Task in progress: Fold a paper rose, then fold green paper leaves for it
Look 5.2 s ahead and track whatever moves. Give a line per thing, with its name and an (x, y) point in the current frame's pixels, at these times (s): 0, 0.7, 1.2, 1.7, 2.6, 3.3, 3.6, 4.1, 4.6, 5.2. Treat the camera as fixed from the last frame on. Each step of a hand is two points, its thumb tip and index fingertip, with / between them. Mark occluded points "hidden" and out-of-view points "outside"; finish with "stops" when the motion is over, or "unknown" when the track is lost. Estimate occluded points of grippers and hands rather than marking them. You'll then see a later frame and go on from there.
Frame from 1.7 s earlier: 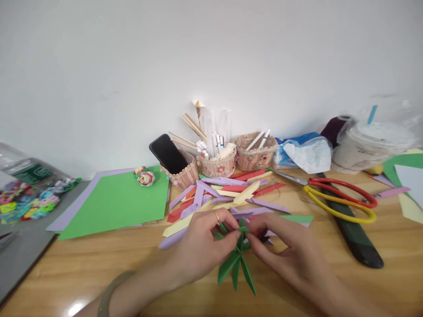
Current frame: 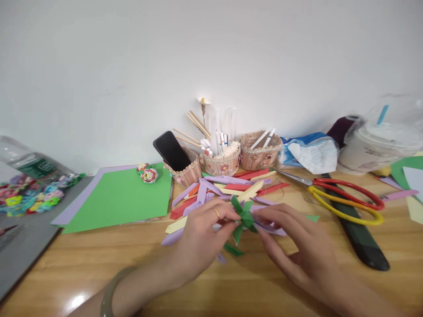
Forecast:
green folded paper leaf piece: (245, 218) (246, 221) (246, 225) (247, 225) (254, 223) (250, 229) (250, 229) (257, 237) (261, 231) (250, 230)
left hand: (236, 220)/(243, 223) (231, 221)/(246, 223) (235, 225)/(245, 233) (236, 236)/(249, 243) (247, 242)/(252, 226) (235, 231)/(248, 231) (235, 232)/(249, 228) (245, 234)/(254, 234) (250, 250)/(256, 230) (261, 243)/(248, 219)
right hand: (261, 229)/(252, 216) (261, 219)/(257, 224) (265, 220)/(260, 229) (258, 233)/(247, 229) (280, 245)/(256, 233) (284, 249)/(250, 233) (287, 251)/(253, 234) (258, 216)/(249, 210) (259, 216)/(259, 213) (256, 209)/(261, 217)

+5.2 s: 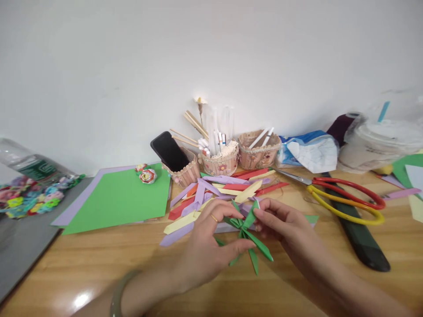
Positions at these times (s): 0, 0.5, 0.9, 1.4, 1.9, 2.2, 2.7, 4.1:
green folded paper leaf piece: (246, 231) (246, 231) (243, 231) (242, 239) (248, 242) (246, 239) (245, 235) (244, 240)
left hand: (257, 244)/(244, 219) (245, 230)/(242, 215) (228, 226)/(242, 218) (235, 228)/(240, 227) (242, 229)/(246, 224) (248, 235)/(242, 227) (244, 230)/(239, 226) (242, 230)/(240, 227)
right hand: (252, 209)/(258, 218) (256, 209)/(261, 217) (252, 211)/(259, 220) (248, 218)/(256, 224) (252, 223)/(254, 228) (249, 226)/(249, 229) (248, 230)/(250, 229) (243, 228)/(254, 231)

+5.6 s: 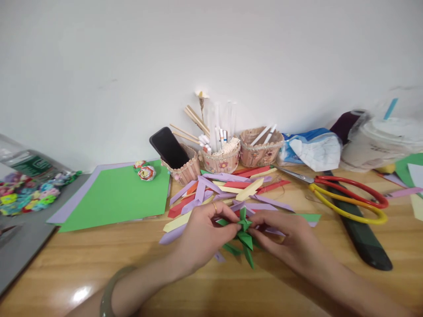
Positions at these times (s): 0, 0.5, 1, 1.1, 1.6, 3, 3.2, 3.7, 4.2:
green folded paper leaf piece: (245, 234) (246, 235) (250, 237) (248, 239) (243, 227) (241, 221) (240, 215) (251, 225) (253, 232)
left hand: (238, 226)/(238, 225) (239, 229)/(236, 228) (241, 213)/(245, 209) (245, 225)/(247, 218) (236, 221)/(249, 223) (231, 228)/(243, 229) (223, 218)/(239, 218) (233, 223)/(238, 224) (234, 233)/(244, 230)
right hand: (252, 228)/(246, 235) (253, 228)/(253, 242) (256, 224)/(247, 229) (258, 222)/(248, 224) (258, 229)/(249, 231) (264, 220)/(264, 231) (267, 218)/(267, 229) (260, 206)/(255, 201) (260, 220)/(249, 209)

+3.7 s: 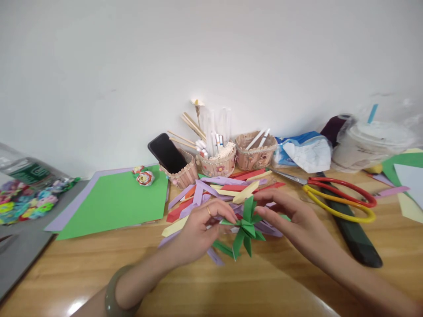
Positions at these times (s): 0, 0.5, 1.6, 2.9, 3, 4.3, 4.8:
green folded paper leaf piece: (246, 226) (247, 233) (241, 235) (240, 241) stops
left hand: (229, 225)/(234, 225) (230, 235)/(239, 231) (241, 230)/(238, 225) (246, 233)/(237, 229) (244, 233)/(239, 232) (242, 230)/(235, 226) (237, 229)/(235, 233)
right hand: (254, 208)/(250, 203) (254, 221)/(244, 211) (252, 229)/(244, 225) (248, 227)/(253, 237) (248, 227)/(253, 237) (246, 226)/(246, 231) (250, 228)/(247, 233)

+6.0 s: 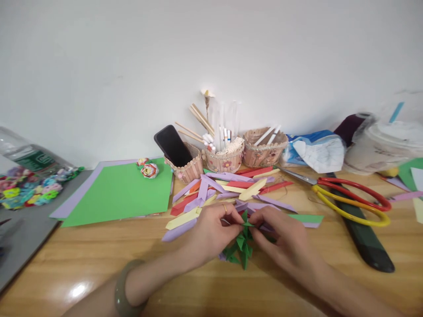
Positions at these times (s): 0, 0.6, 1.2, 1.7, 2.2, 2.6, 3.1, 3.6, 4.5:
green folded paper leaf piece: (243, 238) (250, 240) (250, 222) (247, 219) (248, 220) (247, 220) (245, 219) (247, 225) (249, 225)
left hand: (243, 228)/(241, 227) (246, 222)/(245, 215) (241, 226)/(246, 224) (233, 216)/(238, 218) (232, 215)/(239, 217) (229, 214)/(237, 218) (236, 213)/(242, 213) (245, 225)/(252, 222) (240, 217)/(243, 215)
right hand: (255, 227)/(251, 229) (261, 222)/(254, 227) (259, 215)/(266, 234) (256, 215)/(263, 231) (258, 213)/(266, 229) (260, 213)/(268, 230) (256, 220)/(256, 205) (248, 224)/(247, 209) (258, 226)/(258, 235)

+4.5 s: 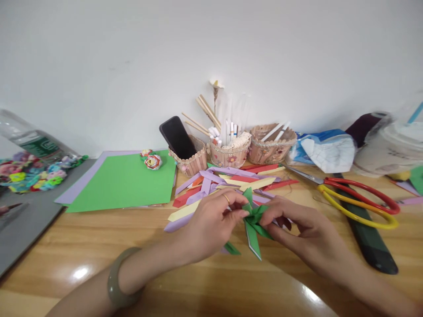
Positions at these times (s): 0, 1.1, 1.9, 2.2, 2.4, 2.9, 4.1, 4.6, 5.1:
green folded paper leaf piece: (253, 219) (262, 227) (263, 227) (270, 228) (265, 224) (256, 225) (257, 216) stops
left hand: (244, 211)/(248, 210) (263, 240)/(255, 222) (253, 234)/(261, 226) (254, 243)/(269, 237) (250, 234)/(265, 224) (260, 226)/(265, 213) (251, 221)/(259, 218) (251, 223)/(262, 223) (250, 224)/(259, 225)
right hand: (263, 222)/(262, 230) (267, 227)/(259, 225) (272, 249)/(267, 192) (278, 216)/(270, 196) (269, 217)/(263, 205) (268, 225)/(261, 218) (274, 231)/(261, 224) (270, 228)/(259, 221) (268, 229)/(260, 227)

